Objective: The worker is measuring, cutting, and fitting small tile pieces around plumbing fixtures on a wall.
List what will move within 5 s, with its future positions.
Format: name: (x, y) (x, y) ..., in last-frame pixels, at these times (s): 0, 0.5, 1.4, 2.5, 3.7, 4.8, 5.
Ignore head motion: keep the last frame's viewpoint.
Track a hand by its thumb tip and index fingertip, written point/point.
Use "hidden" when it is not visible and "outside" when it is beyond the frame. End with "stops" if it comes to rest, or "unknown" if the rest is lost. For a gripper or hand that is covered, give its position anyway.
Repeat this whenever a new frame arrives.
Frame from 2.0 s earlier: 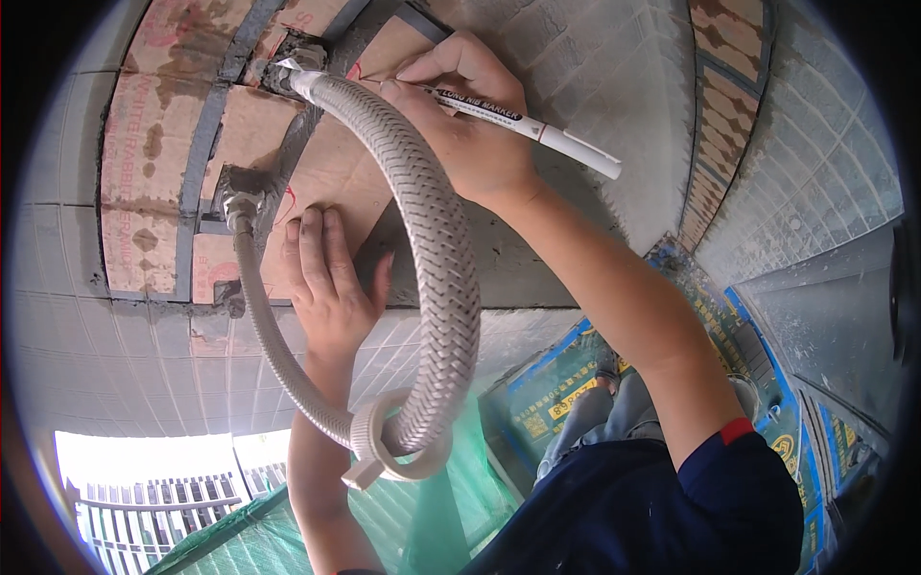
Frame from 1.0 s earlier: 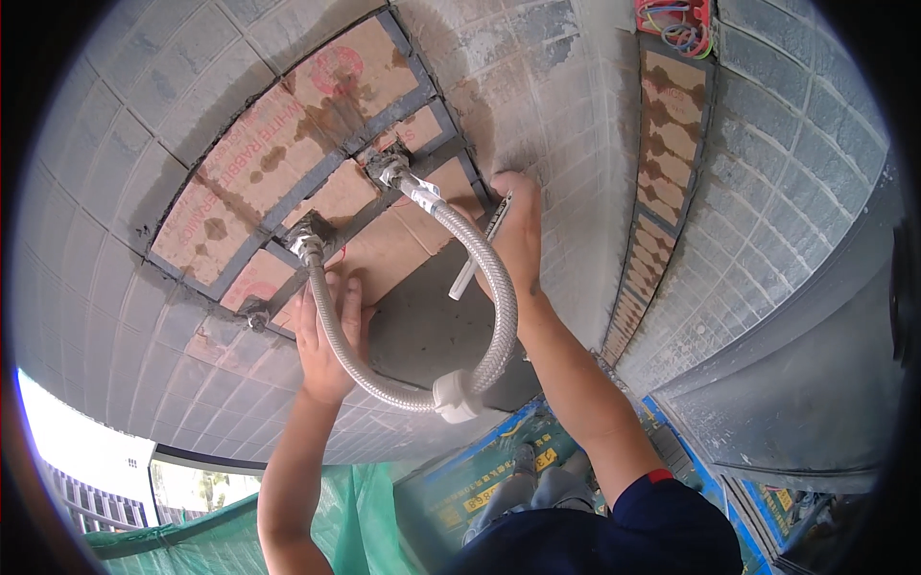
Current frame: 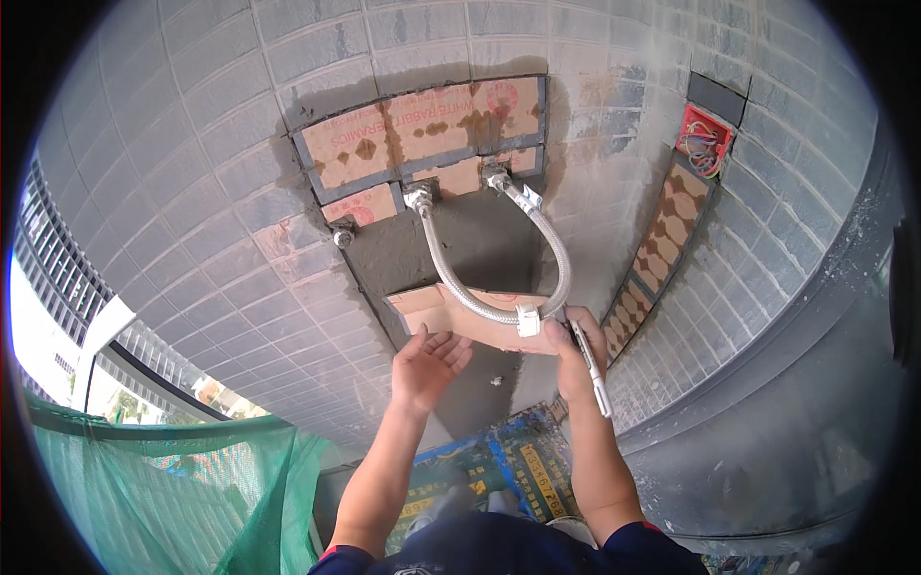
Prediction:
paper-backed tile strip: (475, 316) (541, 485) outside outside outside outside outside
white marker pen: (590, 367) (519, 521) (438, 574) outside hidden outside outside
left hand: (426, 331)/(446, 333) (515, 459)/(529, 460) outside outside outside outside outside
right hand: (551, 325)/(553, 324) (558, 515)/(557, 518) outside outside outside outside outside

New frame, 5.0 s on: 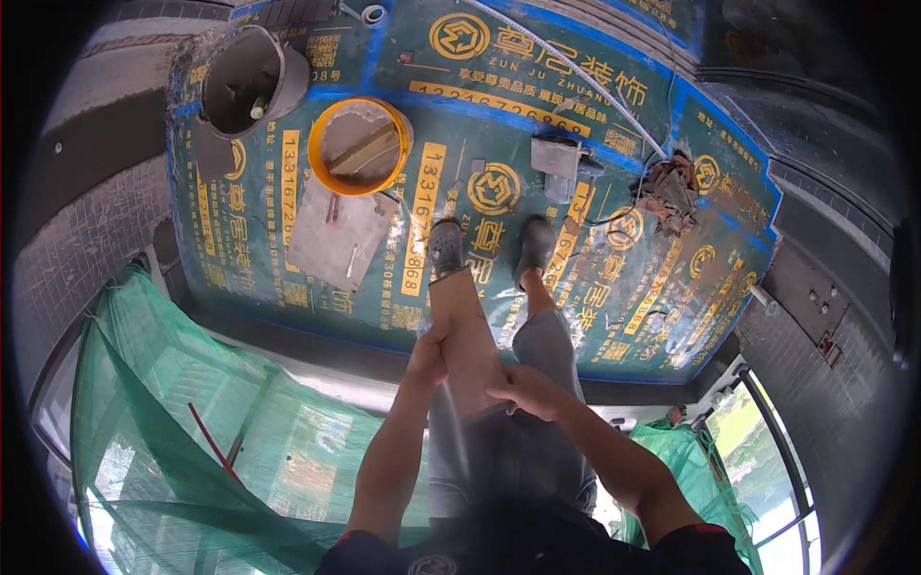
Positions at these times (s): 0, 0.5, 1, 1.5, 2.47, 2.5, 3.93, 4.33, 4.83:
paper-backed tile strip: (466, 345) (481, 288) (462, 224) (472, 216) (465, 203) (464, 202) (461, 192) stops
handheld electric tile cutter: (561, 161) (561, 161) (561, 161) (563, 169) (484, 205) stops
left hand: (447, 319)/(466, 316) (453, 271)/(467, 262) (461, 223)/(465, 214) (474, 215)/(481, 205) (471, 205)/(469, 194) (471, 206)/(469, 194) (473, 197)/(470, 187) stops
right hand: (490, 386)/(487, 383) (511, 335)/(517, 340) (615, 204)/(611, 206) (609, 163)/(605, 164) (539, 197)/(536, 189) stops

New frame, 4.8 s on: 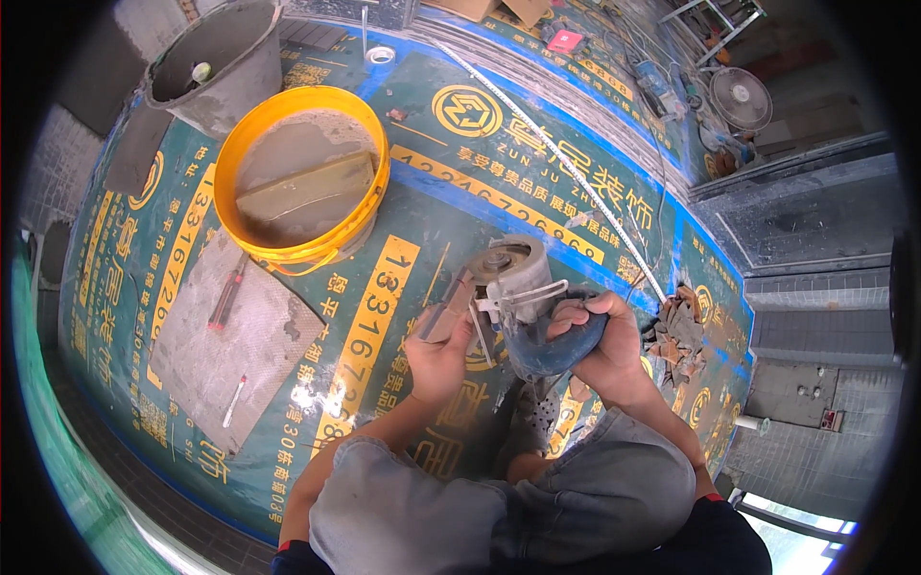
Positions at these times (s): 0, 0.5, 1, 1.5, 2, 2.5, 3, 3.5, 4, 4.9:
paper-backed tile strip: (448, 310) (449, 308) (434, 323) (451, 341) (460, 346) (463, 351) (452, 347) (411, 337) (392, 323) (411, 348)
handheld electric tile cutter: (528, 302) (531, 301) (566, 272) (549, 293) (549, 295) (550, 302) (553, 298) (565, 301) (541, 308) (511, 320)
left hand: (467, 318)/(466, 309) (462, 313)/(460, 302) (444, 326)/(445, 310) (462, 342)/(463, 329) (465, 351)/(474, 337) (473, 355)/(475, 344) (462, 349)/(465, 337) (376, 312)/(390, 299) (376, 328)/(362, 306) (417, 353)/(408, 332)
right hand: (594, 303)/(589, 303) (601, 301)/(596, 304) (636, 310)/(627, 286) (605, 338)/(598, 312) (600, 332)/(594, 318) (595, 335)/(588, 324) (594, 343)/(594, 332) (617, 302)/(609, 295) (597, 311)/(586, 299) (553, 306)/(547, 301)

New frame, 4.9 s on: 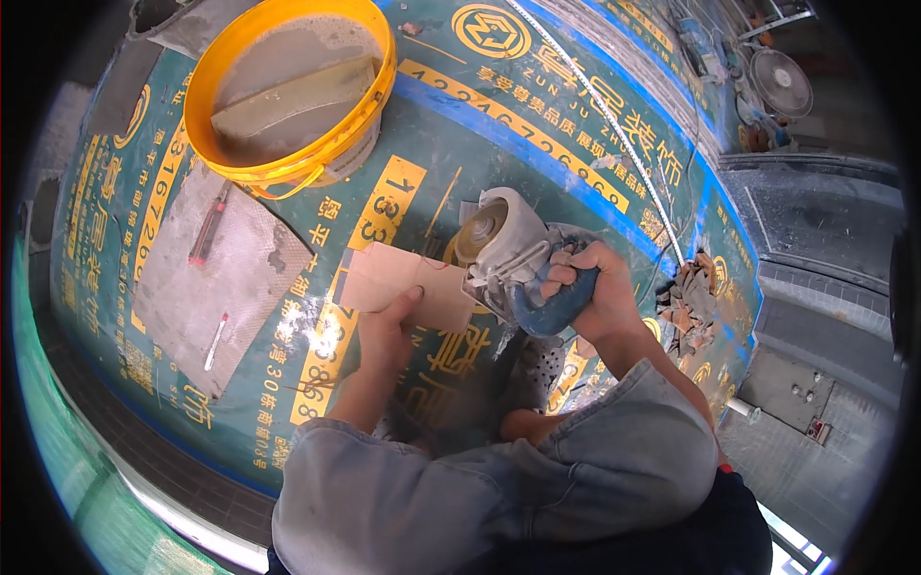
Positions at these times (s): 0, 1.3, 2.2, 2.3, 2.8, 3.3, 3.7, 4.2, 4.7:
paper-backed tile strip: (409, 287) (416, 283) (418, 287) (417, 288) (418, 290) (420, 291) (418, 289) (429, 284) (431, 287)
handheld electric tile cutter: (525, 264) (529, 251) (528, 254) (527, 255) (524, 262) (528, 264) (526, 267) (552, 248) (536, 257)
left hand: (414, 293)/(407, 269) (422, 278)/(412, 249) (428, 276)/(417, 249) (428, 277)/(417, 249) (427, 280)/(418, 252) (429, 282)/(420, 255) (426, 282)/(417, 252) (425, 272)/(400, 235) (425, 272)/(414, 262)
right hand: (576, 256)/(569, 249) (596, 308)/(586, 276) (593, 303)/(582, 274) (593, 304)/(581, 274) (586, 308)/(576, 273) (587, 306)/(576, 272) (586, 306)/(577, 281) (614, 299)/(604, 268) (599, 301)/(591, 273)

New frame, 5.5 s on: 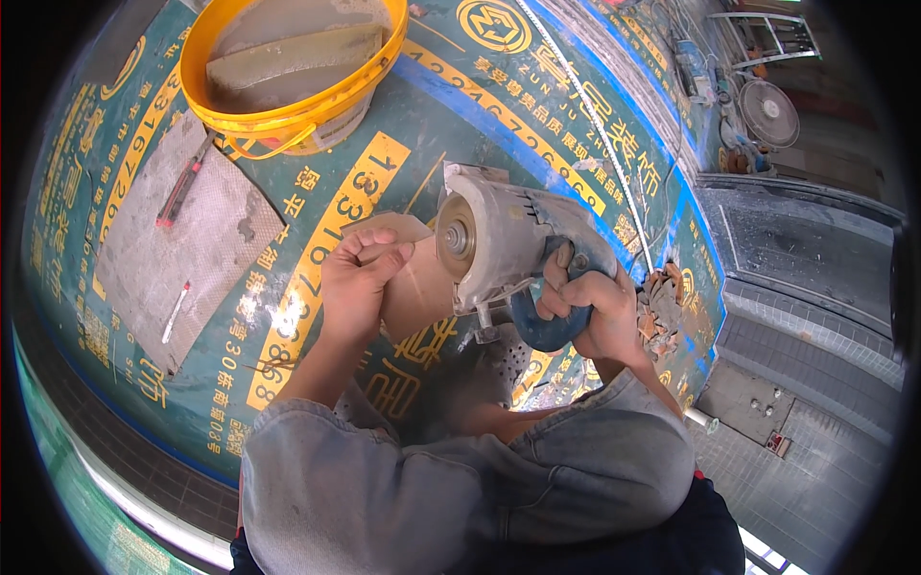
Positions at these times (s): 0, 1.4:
paper-backed tile strip: (407, 273) (370, 285)
left hand: (405, 251)/(390, 239) (322, 284)/(314, 246)
right hand: (574, 291)/(565, 265) (583, 272)/(576, 254)

